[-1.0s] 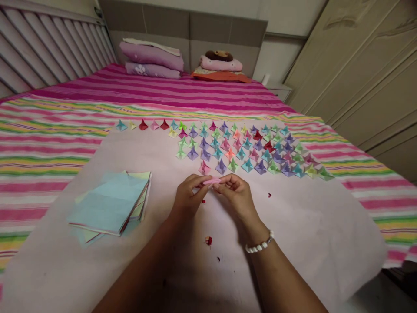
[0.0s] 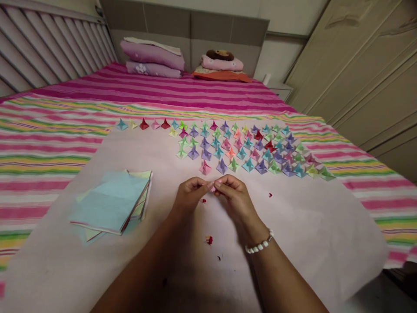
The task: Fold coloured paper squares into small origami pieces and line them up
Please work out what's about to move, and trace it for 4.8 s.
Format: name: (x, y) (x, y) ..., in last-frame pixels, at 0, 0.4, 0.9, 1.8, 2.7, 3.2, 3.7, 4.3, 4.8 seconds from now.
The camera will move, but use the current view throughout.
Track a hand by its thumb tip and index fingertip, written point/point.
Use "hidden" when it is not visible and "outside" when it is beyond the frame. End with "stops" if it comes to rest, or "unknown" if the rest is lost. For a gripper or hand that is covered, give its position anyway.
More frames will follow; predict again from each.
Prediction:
pink origami piece: (212, 187) (213, 188) (212, 184) (212, 187) (210, 189) (210, 190) (211, 190) (211, 191) (211, 177)
left hand: (215, 183)/(210, 188) (211, 181)/(207, 191) (206, 177)/(206, 185) (209, 185)/(211, 185) (208, 186)/(206, 188) (201, 190)/(209, 189) (204, 192)/(213, 188) (206, 191)/(213, 191) (198, 172)/(194, 166)
right hand: (215, 183)/(217, 186) (216, 185)/(219, 192) (218, 182)/(224, 190) (215, 182)/(215, 178) (215, 187)/(213, 190) (221, 188)/(214, 190) (222, 192)/(213, 192) (221, 194)/(214, 194) (217, 187)/(213, 187)

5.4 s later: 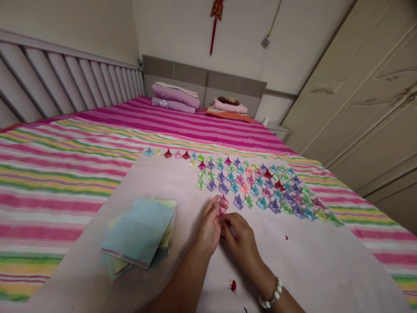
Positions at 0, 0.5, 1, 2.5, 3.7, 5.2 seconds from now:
pink origami piece: (221, 214) (206, 181) (192, 162) (187, 164) stops
light blue paper square: (140, 230) (140, 230) (140, 230) (140, 230) (140, 230) (244, 202)
left hand: (220, 202)/(220, 196) (208, 201)/(216, 199) (212, 205)/(217, 205) (217, 199)/(227, 198) (236, 234)/(245, 226) (239, 230)/(241, 215)
right hand: (226, 223)/(219, 221) (212, 185)/(207, 185) (190, 164)/(187, 166) (187, 165)/(185, 166) (151, 278)/(132, 245) (263, 200)/(264, 204)

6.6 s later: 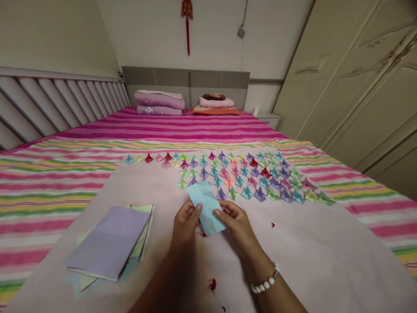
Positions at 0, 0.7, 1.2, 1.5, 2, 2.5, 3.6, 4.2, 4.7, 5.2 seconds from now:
light blue paper square: (207, 207) (198, 200) (200, 199) (202, 199) (202, 200) (212, 211) (217, 219) (221, 227) (215, 215) (210, 227)
left hand: (202, 203)/(202, 204) (198, 201)/(202, 200) (202, 205)/(202, 204) (209, 211)/(207, 205) (207, 209)/(207, 207) (215, 216)/(213, 218) (214, 215)/(210, 211) (218, 216)/(212, 223) (208, 208)/(205, 218) (211, 211)/(209, 215)
right hand: (217, 209)/(215, 202) (214, 222)/(212, 196) (213, 212)/(212, 212) (216, 210)/(218, 216) (214, 210)/(216, 204) (215, 211)/(216, 210) (218, 208)/(221, 209) (224, 203)/(226, 208) (212, 215)/(214, 217) (206, 223)/(216, 230)

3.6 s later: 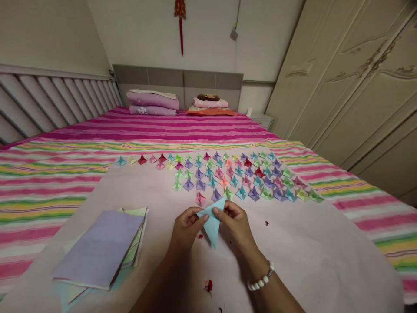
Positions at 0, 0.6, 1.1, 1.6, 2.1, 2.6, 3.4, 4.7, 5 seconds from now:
light blue paper square: (212, 220) (217, 228) (210, 216) (205, 229) (204, 229) (212, 219) (214, 220) (212, 225) (210, 227)
left hand: (209, 216)/(205, 212) (213, 217)/(208, 225) (204, 210)/(201, 219) (206, 212)/(205, 216) (196, 205)/(196, 206) (206, 214)/(207, 215) (207, 215)/(208, 216) (212, 222)/(207, 205) (206, 223)/(207, 207)
right hand: (214, 209)/(216, 210) (219, 204)/(221, 208) (207, 216)/(210, 218) (202, 224)/(211, 231) (202, 226)/(213, 232) (215, 208)/(217, 223) (216, 210)/(216, 217) (211, 218)/(206, 216) (214, 218)/(208, 214)

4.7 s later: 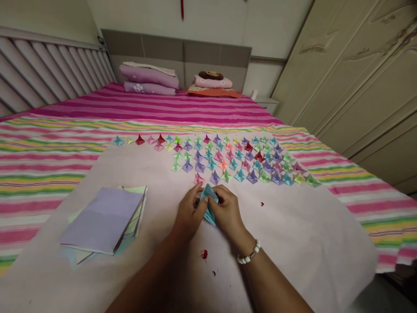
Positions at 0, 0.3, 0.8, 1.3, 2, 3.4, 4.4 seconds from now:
light blue paper square: (208, 203) (207, 205) (205, 190) (208, 188) (203, 189) (206, 190) (207, 190)
left hand: (209, 200)/(205, 185) (204, 201)/(205, 187) (200, 188)/(204, 190) (209, 197)/(205, 197) (203, 195)/(197, 179) (205, 195)/(205, 188) (207, 196)/(206, 192)
right hand: (208, 197)/(203, 195) (212, 197)/(205, 193) (214, 188)/(210, 188) (212, 189)/(215, 194) (208, 194)/(212, 196) stops

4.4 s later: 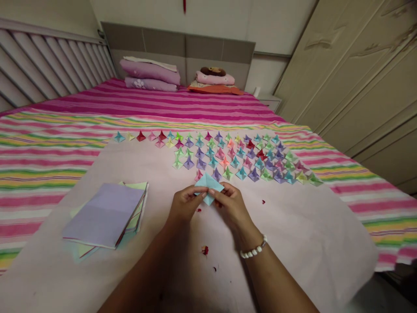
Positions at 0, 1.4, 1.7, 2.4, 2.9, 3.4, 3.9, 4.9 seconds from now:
light blue paper square: (208, 187) (207, 195) (208, 196) (208, 194) (208, 187) (209, 193) stops
left hand: (209, 193)/(208, 189) (206, 193)/(206, 192) (210, 194)/(206, 195) (201, 184)/(206, 188) (205, 189)/(208, 187) stops
right hand: (211, 189)/(215, 193) (208, 193)/(214, 181) (210, 191)/(212, 192) (211, 190)/(213, 190) (215, 186)/(213, 188) (215, 187)/(212, 193) (209, 192)/(210, 190) (215, 189)/(213, 185)

